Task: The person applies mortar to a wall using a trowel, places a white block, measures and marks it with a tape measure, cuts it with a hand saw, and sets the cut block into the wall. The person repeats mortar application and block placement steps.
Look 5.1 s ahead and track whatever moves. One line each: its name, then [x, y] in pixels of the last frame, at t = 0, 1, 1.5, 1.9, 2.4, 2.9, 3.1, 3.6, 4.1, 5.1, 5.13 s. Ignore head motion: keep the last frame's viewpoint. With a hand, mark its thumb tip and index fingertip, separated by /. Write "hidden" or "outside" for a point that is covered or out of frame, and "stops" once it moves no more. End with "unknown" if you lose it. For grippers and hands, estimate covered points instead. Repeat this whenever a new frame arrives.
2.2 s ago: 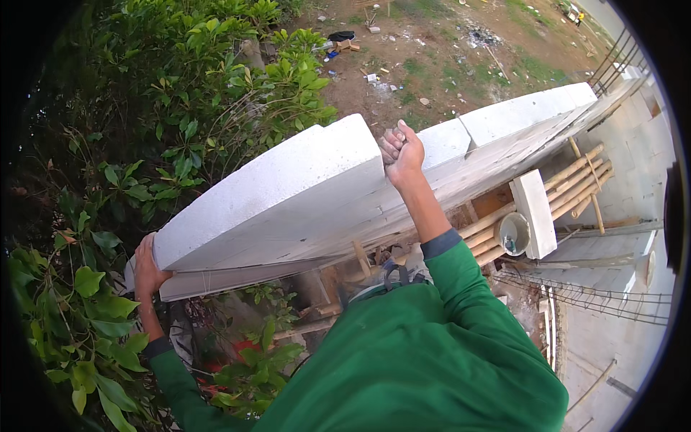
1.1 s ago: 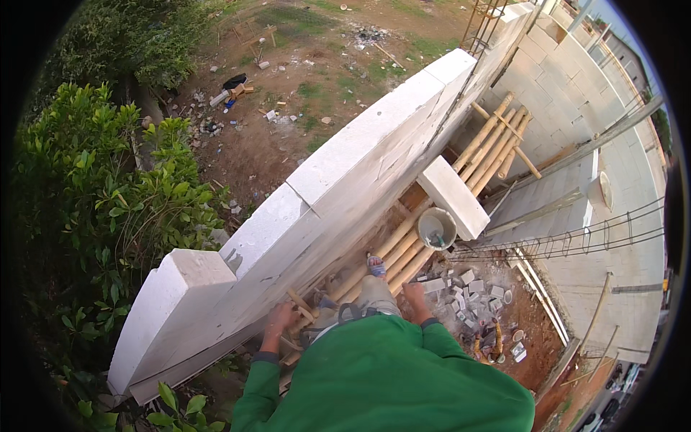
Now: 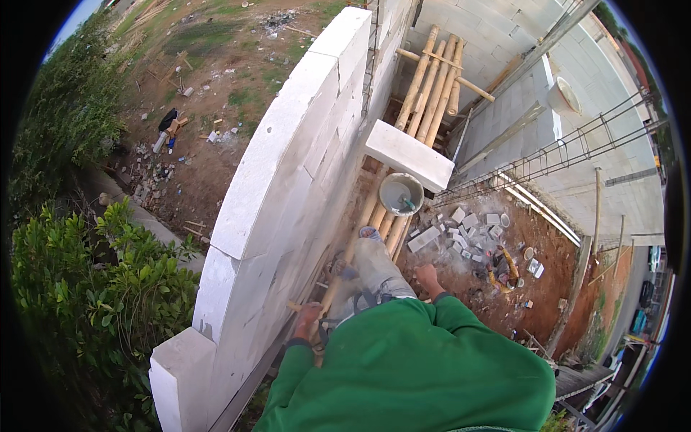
mortar bucket: [401, 194] [397, 195] [401, 193] [360, 204] [331, 265] [328, 292] [332, 290] [342, 289] [350, 286] [358, 280] [359, 282]
trowel with green handle: [405, 201] [400, 197] [399, 200] [365, 210] [329, 257] [199, 292] [197, 296] [206, 254] [211, 231] [236, 167] [236, 167]
left hand: [320, 304]/[321, 304] [395, 219]/[384, 223] [386, 208]/[382, 211] [359, 236]/[356, 240] [347, 294]/[346, 293] [351, 314]/[352, 313] [357, 312]/[358, 311] [375, 305]/[376, 304] [385, 296]/[384, 297] [392, 291]/[392, 290] [393, 292]/[393, 290]
right hand: [414, 268]/[416, 271] [404, 207]/[407, 203] [395, 204]/[399, 206] [377, 216]/[378, 211] [354, 240]/[350, 229] [214, 283]/[216, 266] [209, 286]/[211, 270] [226, 244]/[227, 229] [236, 217]/[233, 203] [274, 155]/[266, 147] [275, 154]/[267, 147]

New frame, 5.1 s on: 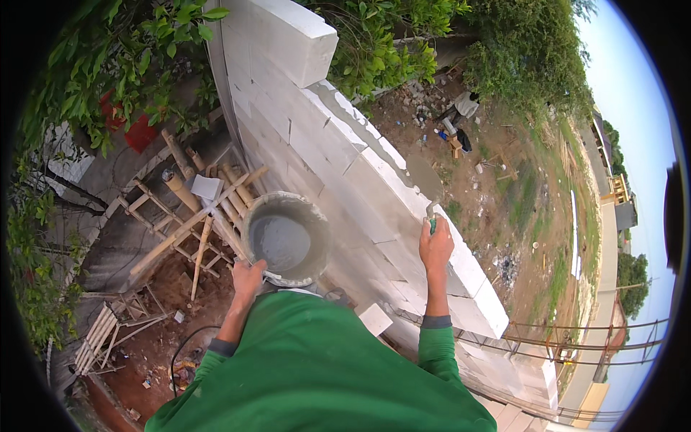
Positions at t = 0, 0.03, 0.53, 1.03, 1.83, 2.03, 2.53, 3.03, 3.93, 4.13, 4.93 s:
mortar bucket: [286, 239] [284, 239] [290, 235] [295, 236] [291, 228] [291, 230] [287, 232] [289, 235] [296, 235] [300, 236] [294, 234]
trowel with green handle: [428, 188] [428, 188] [314, 225] [292, 245] [428, 198] [444, 223] [417, 187] [449, 228] [389, 225] [314, 232] [298, 240]
left hand: [260, 263]/[259, 264] [259, 263]/[258, 264] [270, 258]/[264, 259] [268, 257]/[263, 261] [258, 244]/[256, 247] [259, 245]/[258, 247] [255, 247]/[253, 248] [258, 254]/[257, 254] [266, 253]/[261, 257] stops
right hand: [425, 221]/[432, 218] [425, 222]/[433, 219] [331, 246]/[340, 245] [313, 260]/[322, 260] [442, 227]/[447, 230] [455, 248]/[459, 252] [427, 219]/[433, 220] [449, 259]/[456, 261] [397, 258]/[406, 262] [332, 257]/[337, 254] [318, 262]/[326, 262]

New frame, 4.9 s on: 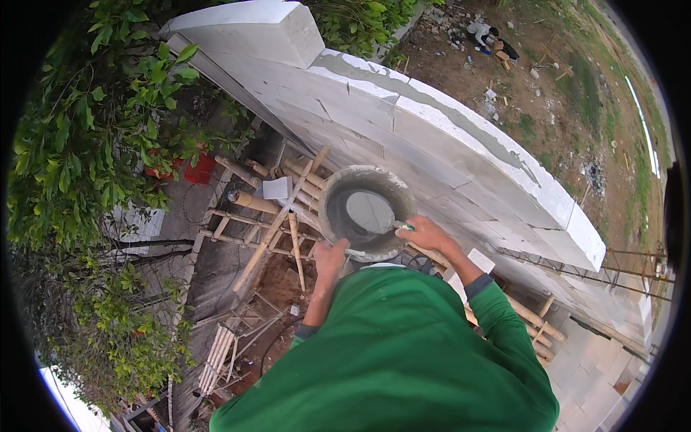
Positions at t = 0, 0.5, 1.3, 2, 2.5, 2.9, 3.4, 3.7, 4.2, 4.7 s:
mortar bucket: [366, 213] [345, 215] [329, 200] [330, 192] [354, 191] [396, 218] [462, 282] [488, 305] stops
trowel with green handle: [376, 215] [349, 129] [298, 46] [303, 135] [358, 190] [475, 318] stops
large white block: [472, 272] [472, 272] [472, 272] [472, 272] [472, 272] [472, 272] [472, 272] [472, 272] [472, 272] [447, 284]
left hand: [344, 242]/[342, 247] [324, 241]/[322, 243] [297, 235]/[299, 239] [300, 213]/[303, 216] [325, 189]/[320, 191] [377, 209]/[372, 203] [447, 282]/[443, 268] [473, 281]/[467, 277] [463, 254]/[464, 245] [478, 255]/[474, 242]
right hand: [398, 233]/[408, 229] [370, 166]/[366, 176] [244, 61]/[262, 66] [305, 174]/[318, 166] [348, 200]/[359, 200] [381, 182]/[387, 189] [498, 285]/[488, 278] [501, 318]/[495, 312] [490, 318]/[487, 314] [419, 332]/[412, 326]

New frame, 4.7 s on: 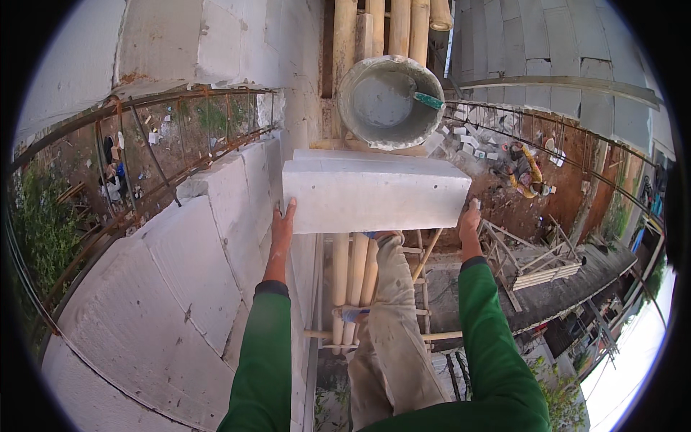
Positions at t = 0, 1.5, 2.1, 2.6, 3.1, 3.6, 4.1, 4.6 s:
large white block: [376, 197] [380, 204] [385, 224] [357, 390] outside outside outside outside
left hand: [293, 198]/[281, 198] [351, 236]/[352, 187] [349, 224]/[347, 210] [343, 415]/[308, 403] outside outside outside outside
right hand: [472, 195]/[464, 197] [416, 228]/[434, 194] [431, 233]/[425, 198] [442, 359]/[383, 362] unknown

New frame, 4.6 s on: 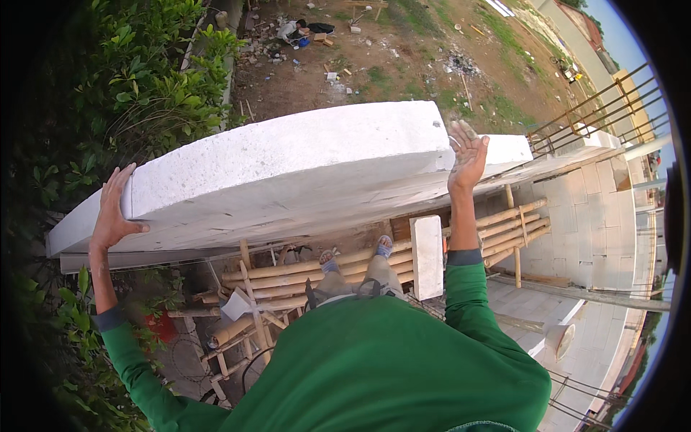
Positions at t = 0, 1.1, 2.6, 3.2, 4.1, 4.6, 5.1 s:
large white block: [297, 164] [292, 167] [290, 172] [291, 166] [288, 153] [267, 159] [274, 154]
left hand: [144, 233]/[131, 167] [155, 227]/[138, 168] [148, 227]/[129, 174] [147, 224]/[131, 171] [276, 187]/[256, 138] [278, 185]/[259, 138] [220, 192]/[195, 164]
right hand: [486, 138]/[460, 123] [446, 140]/[439, 130] [441, 115]/[424, 112] [441, 111]/[425, 109] [472, 86]/[463, 88] [298, 27]/[321, 53] [201, 87]/[231, 96]

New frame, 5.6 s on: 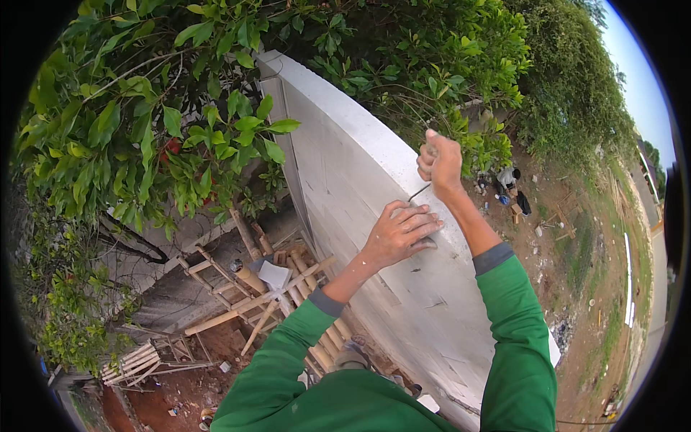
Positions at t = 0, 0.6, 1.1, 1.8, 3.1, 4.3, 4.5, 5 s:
large white block: [453, 281] [483, 300] [480, 301] [484, 289] stops
left hand: [425, 245]/[436, 225] [439, 247]/[451, 222] [458, 275]/[485, 261] [458, 343]/[473, 349] [399, 387]/[399, 380] [317, 348]/[317, 347] [302, 362]/[304, 360] [316, 398]/[317, 399]
right hand: [434, 124]/[443, 148] [434, 397]/[434, 402] [553, 374]/[541, 379] [364, 420]/[364, 422] outside [419, 348]/[420, 347] [403, 334]/[405, 334] [335, 300]/[338, 295]

